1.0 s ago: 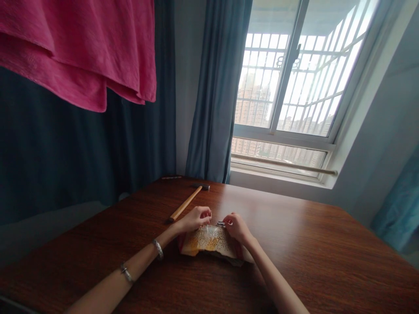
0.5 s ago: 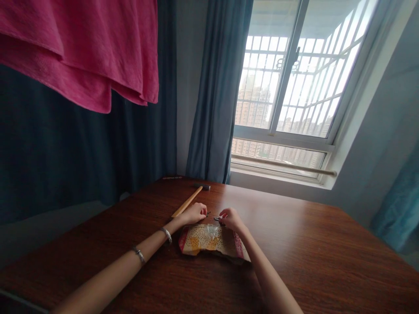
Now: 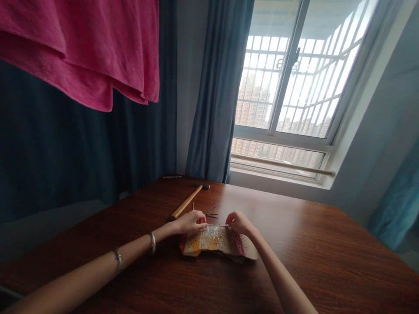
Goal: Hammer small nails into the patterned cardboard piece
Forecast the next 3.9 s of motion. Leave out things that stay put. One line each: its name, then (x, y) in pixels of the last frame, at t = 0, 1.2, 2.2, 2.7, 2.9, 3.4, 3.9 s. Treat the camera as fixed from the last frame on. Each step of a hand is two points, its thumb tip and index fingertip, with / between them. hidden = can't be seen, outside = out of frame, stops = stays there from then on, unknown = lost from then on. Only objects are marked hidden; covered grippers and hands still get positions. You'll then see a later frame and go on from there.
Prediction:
patterned cardboard piece: (217, 242) (222, 247) (218, 251) (220, 253) (234, 251) (252, 239) (250, 235)
left hand: (208, 225)/(205, 227) (206, 264)/(221, 228) unknown
right hand: (232, 225)/(226, 226) (235, 259)/(232, 230) (223, 266)/(226, 234) (228, 252)/(231, 234) (241, 235)/(241, 232) (259, 227)/(258, 224) (256, 226)/(255, 222)

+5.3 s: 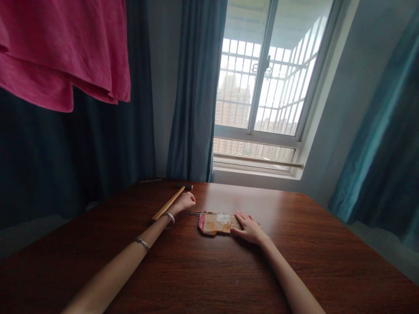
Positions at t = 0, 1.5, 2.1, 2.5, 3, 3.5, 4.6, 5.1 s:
wooden-handled hammer: (171, 201) (171, 201) (171, 201) (171, 201) (171, 201) (170, 201) hidden (215, 198)
small metal nail: (196, 206) (224, 212) (223, 215) stops
left hand: (194, 203)/(196, 203) (224, 214)/(224, 214) (224, 216)/(223, 216) (223, 216)/(223, 217) stops
right hand: (233, 230)/(235, 213) (236, 229)/(237, 214) (236, 230)/(237, 213) (236, 230)/(237, 214) (184, 212)/(184, 202) (163, 210)/(169, 208) unknown

